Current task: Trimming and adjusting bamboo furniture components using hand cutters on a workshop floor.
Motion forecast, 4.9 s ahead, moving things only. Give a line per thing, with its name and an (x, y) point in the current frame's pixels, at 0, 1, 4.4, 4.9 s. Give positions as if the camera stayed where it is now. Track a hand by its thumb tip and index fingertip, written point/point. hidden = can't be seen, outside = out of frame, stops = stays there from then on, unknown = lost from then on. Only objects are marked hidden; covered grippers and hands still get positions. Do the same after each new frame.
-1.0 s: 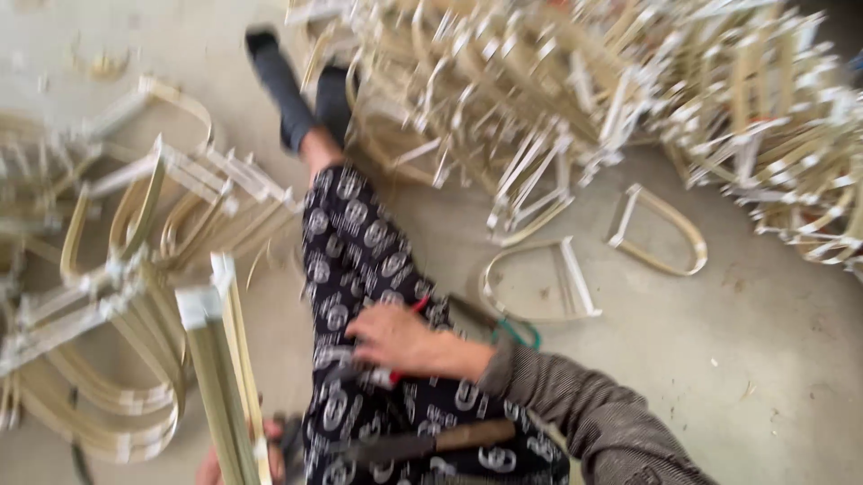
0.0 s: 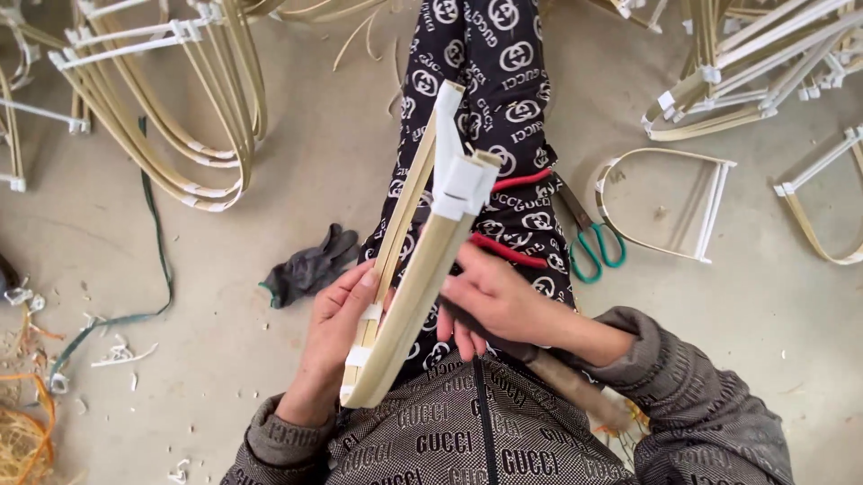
U-shaped bamboo frame bundle with white crossbars: (411, 263) (394, 288) hidden (453, 207)
wooden-handled knife: (526, 353) (532, 349) (492, 193) (509, 245)
left hand: (371, 276)/(392, 262) (366, 304)/(383, 287) unknown
right hand: (446, 285)/(424, 238) (458, 262)/(435, 229) (494, 204)/(483, 188) (487, 208)/(466, 174)

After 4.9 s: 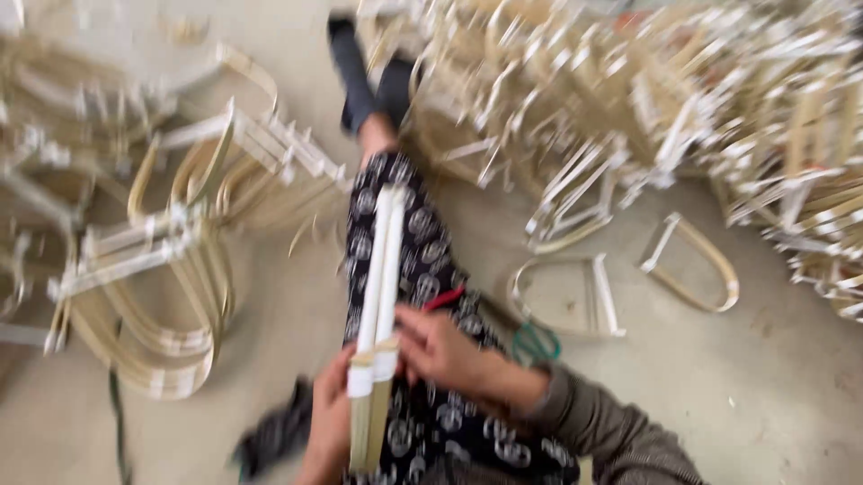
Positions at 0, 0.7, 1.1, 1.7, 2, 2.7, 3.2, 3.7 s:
U-shaped bamboo frame bundle with white crossbars: (374, 344) (392, 344) (394, 359) (372, 371) (373, 376) (368, 371) (366, 375) (374, 383)
wooden-handled knife: (426, 363) (461, 427) (460, 424) (460, 443) (475, 417) (481, 390) (467, 424) (488, 380)
left hand: (374, 367)/(379, 353) (349, 367)/(373, 355) (368, 386)/(383, 367) (348, 406)/(368, 395) (347, 428)/(357, 438) (349, 432)/(365, 420) (345, 425)/(364, 415) (331, 449)/(352, 439)
right hand: (395, 337)/(375, 316) (379, 380)/(367, 349) (383, 383)/(368, 349) (384, 391)/(371, 366) (403, 353)/(388, 341) (415, 340)/(400, 326) (388, 375)/(375, 367) (429, 313)/(413, 308)

